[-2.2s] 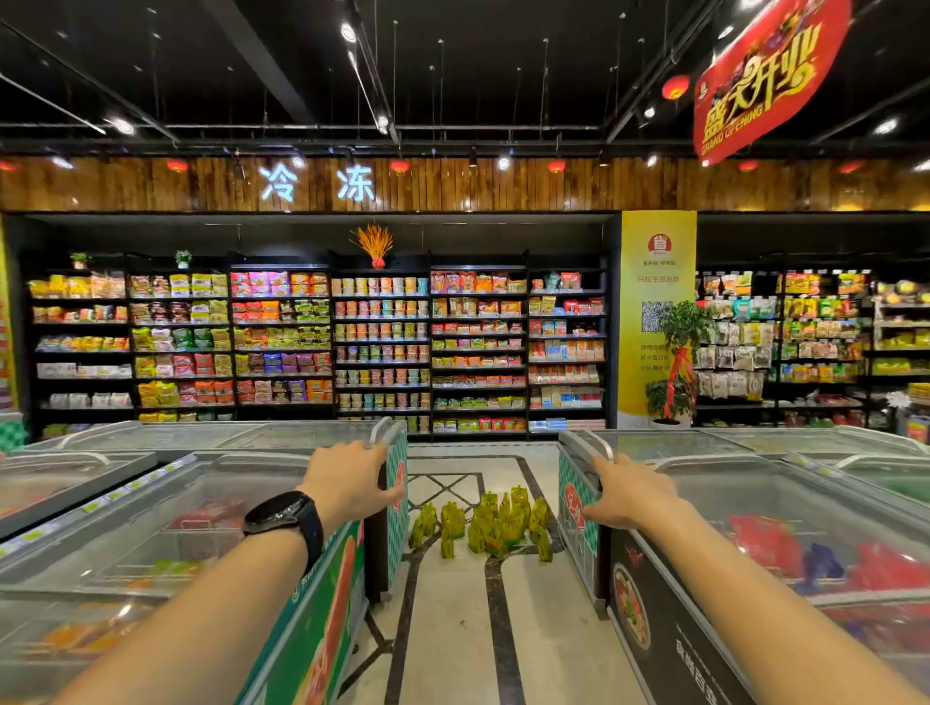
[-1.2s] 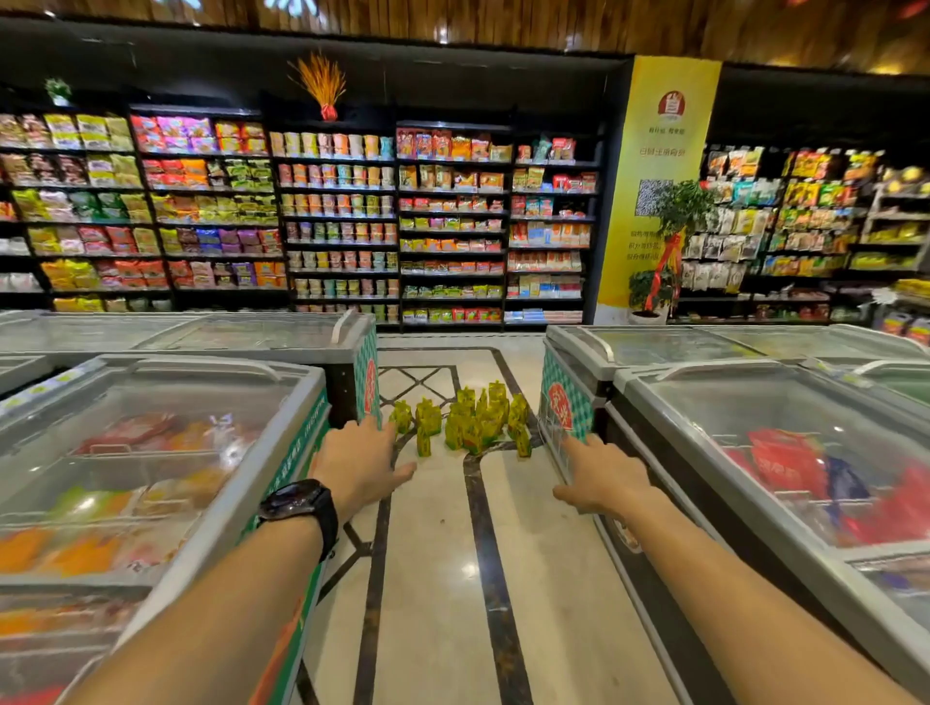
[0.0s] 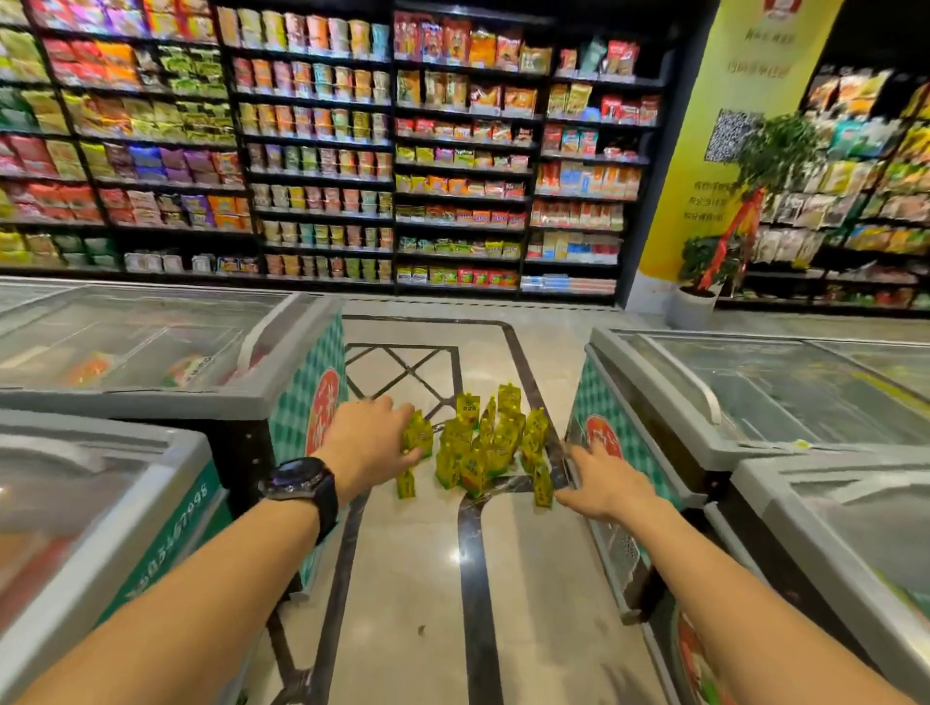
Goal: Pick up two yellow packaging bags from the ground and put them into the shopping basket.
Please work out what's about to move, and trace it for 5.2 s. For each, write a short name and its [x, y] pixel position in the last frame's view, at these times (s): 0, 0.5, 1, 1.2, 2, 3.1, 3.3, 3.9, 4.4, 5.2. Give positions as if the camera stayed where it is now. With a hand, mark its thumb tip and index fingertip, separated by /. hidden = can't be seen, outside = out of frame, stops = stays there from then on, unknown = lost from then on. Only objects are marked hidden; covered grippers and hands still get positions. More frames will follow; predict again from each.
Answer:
yellow soybean paste pouch: [448, 465] [448, 465] [448, 465] [448, 465] [447, 456] [440, 471] [441, 469] [443, 468] [443, 467] [438, 483]
left hand: [429, 441]/[410, 402] [435, 354]/[420, 339] [447, 346]/[436, 339] [441, 359]/[432, 353] [458, 452]/[441, 450] [433, 457]/[434, 459] [437, 452]/[438, 452] [439, 448]/[437, 449] [439, 444]/[442, 455] [441, 470]/[433, 469]
right hand: [552, 490]/[563, 447] [523, 376]/[533, 359] [502, 365]/[510, 355] [486, 375]/[494, 368] [475, 467]/[482, 464] [479, 465]/[480, 464] [479, 464]/[480, 464] [479, 462]/[480, 459] [474, 472]/[477, 462] [475, 477]/[476, 478]

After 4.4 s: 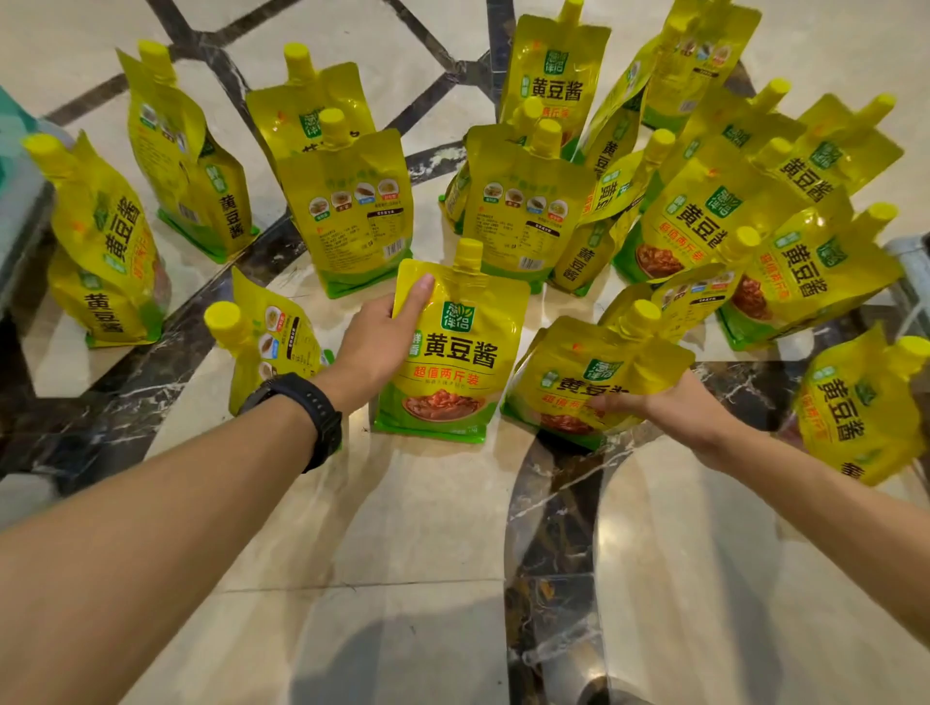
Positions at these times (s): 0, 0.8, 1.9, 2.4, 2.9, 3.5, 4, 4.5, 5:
yellow soybean paste pouch: [450, 353] [427, 395] [434, 449] [434, 445] [391, 438] hidden hidden hidden hidden
yellow soybean paste pouch: [589, 381] [572, 413] [559, 451] [553, 454] [660, 468] hidden hidden hidden hidden
left hand: [434, 267]/[445, 308] [438, 367]/[409, 349] [442, 447]/[404, 410] [443, 447]/[405, 406] [409, 421]/[348, 337] unknown
right hand: [590, 399]/[600, 348] [581, 411]/[574, 392] [563, 467]/[552, 435] [546, 471]/[543, 440] [709, 505]/[650, 429] unknown

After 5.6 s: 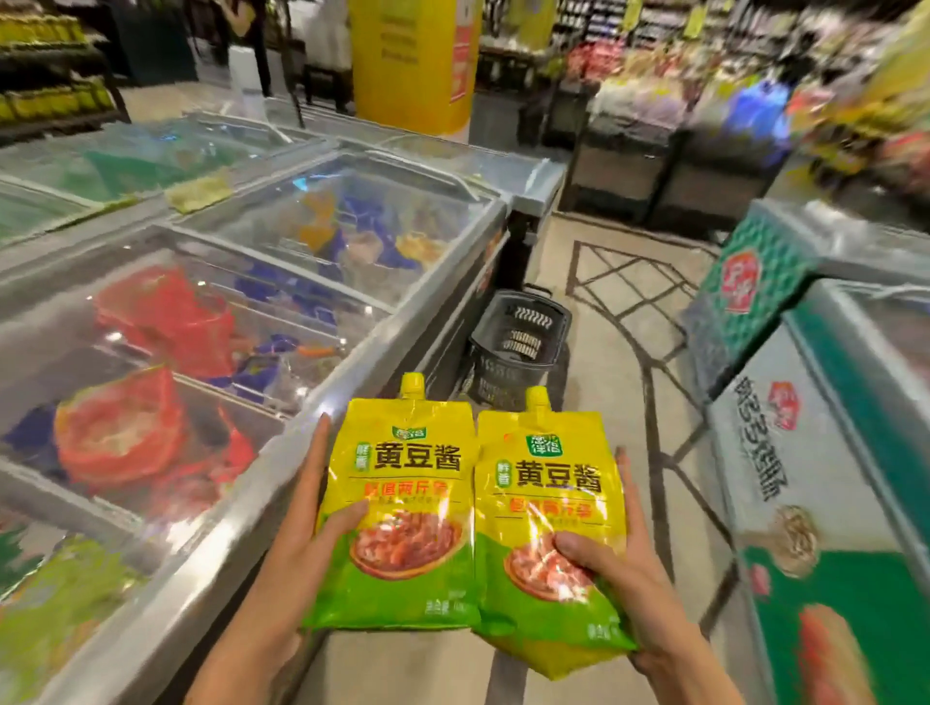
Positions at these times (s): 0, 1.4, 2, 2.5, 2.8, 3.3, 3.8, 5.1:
yellow soybean paste pouch: [400, 512] [527, 240] [521, 292] [505, 341] [500, 358] [497, 371] [497, 372] [491, 387]
yellow soybean paste pouch: [549, 533] [575, 302] [545, 335] [524, 367] [517, 382] [516, 407] [518, 404] [515, 425]
left hand: [364, 501]/[333, 421] [530, 234]/[515, 232] [526, 292]/[513, 283] [507, 345]/[499, 332] [502, 363]/[497, 351] [498, 375]/[492, 363] [502, 375]/[505, 368] [500, 392]/[502, 383]
right hand: [544, 557]/[602, 443] [571, 263]/[595, 248] [550, 300]/[564, 295] [527, 340]/[538, 331] [519, 358]/[533, 349] [520, 385]/[537, 379] [514, 377]/[516, 371] [507, 398]/[510, 391]

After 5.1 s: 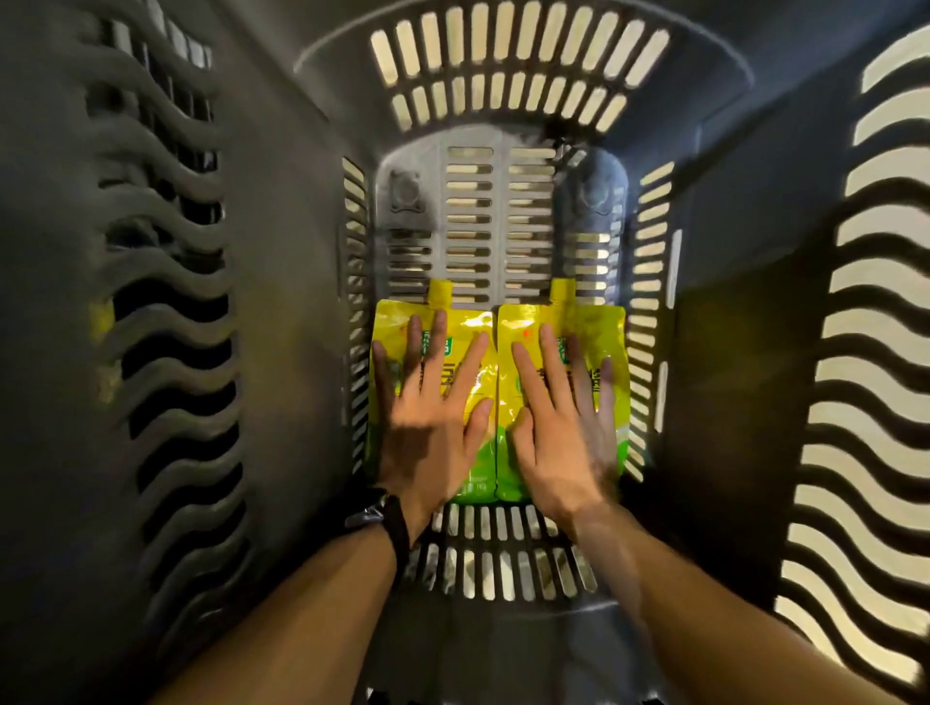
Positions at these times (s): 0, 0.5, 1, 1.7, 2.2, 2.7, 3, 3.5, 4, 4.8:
yellow soybean paste pouch: [434, 400] [433, 353] [435, 313] [362, 287] [362, 287] hidden hidden hidden hidden hidden
yellow soybean paste pouch: [562, 398] [562, 359] [567, 327] [549, 327] [549, 327] hidden hidden hidden hidden hidden
left hand: [483, 394]/[474, 332] [484, 346]/[474, 283] [486, 310]/[477, 245] unknown
right hand: [519, 409]/[520, 343] [517, 356]/[524, 287] [522, 316]/[525, 249] unknown

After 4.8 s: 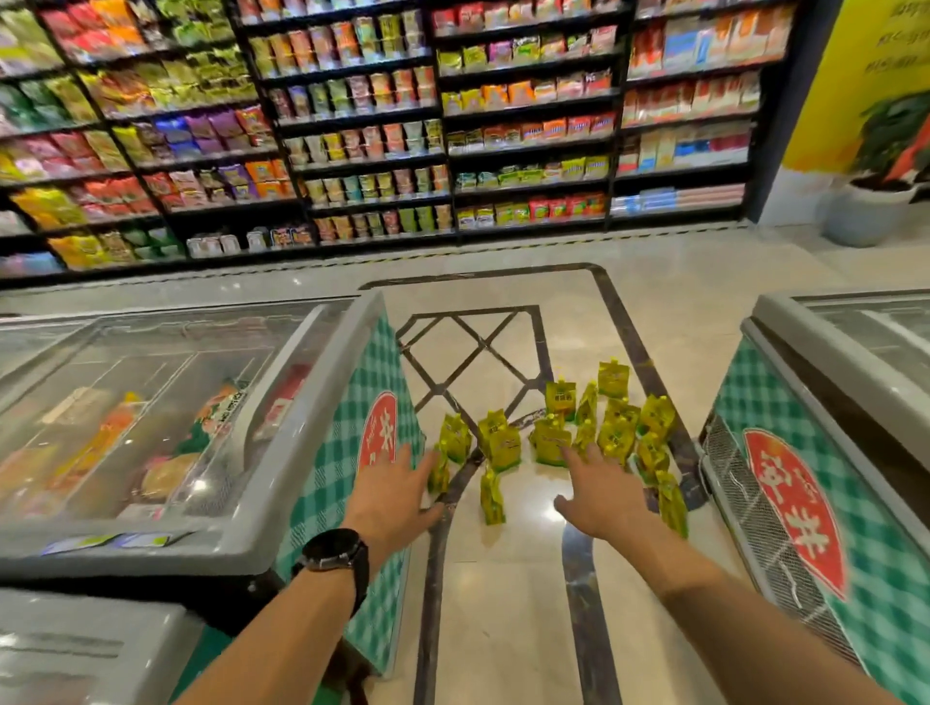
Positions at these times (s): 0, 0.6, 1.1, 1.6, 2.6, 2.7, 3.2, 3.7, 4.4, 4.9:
yellow soybean paste pouch: [504, 448] [504, 448] [504, 448] [505, 445] [501, 448] [502, 450] [509, 455] [518, 473] [519, 469] [529, 484]
left hand: [448, 497]/[436, 438] [477, 379]/[478, 358] [471, 463]/[495, 450] [495, 488]/[496, 479] [489, 473]/[483, 470] [488, 473]/[483, 468] [486, 472]/[481, 469] [482, 469]/[481, 465] [484, 483]/[484, 476] [489, 487]/[477, 481]
right hand: [551, 494]/[563, 439] [525, 379]/[529, 354] [512, 467]/[516, 452] [511, 455]/[520, 446] [496, 432]/[503, 425] [499, 437]/[503, 429] [520, 455]/[521, 451] [521, 466]/[520, 464] [526, 472]/[520, 463] [529, 485]/[531, 483]

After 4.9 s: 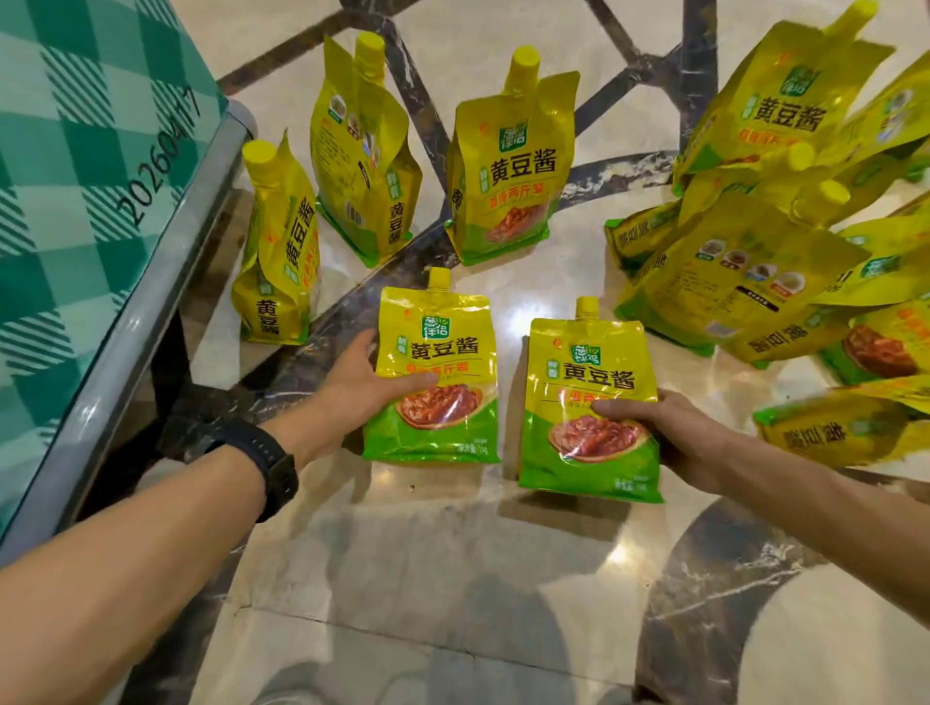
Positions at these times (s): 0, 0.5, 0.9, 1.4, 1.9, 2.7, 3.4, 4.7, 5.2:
yellow soybean paste pouch: [433, 376] [455, 387] [454, 392] [452, 395] [452, 395] hidden hidden hidden hidden
left hand: [438, 383]/[405, 341] [474, 385]/[430, 336] [468, 385]/[430, 344] stops
right hand: [589, 415]/[585, 391] [574, 408]/[563, 382] [569, 405]/[566, 378] stops

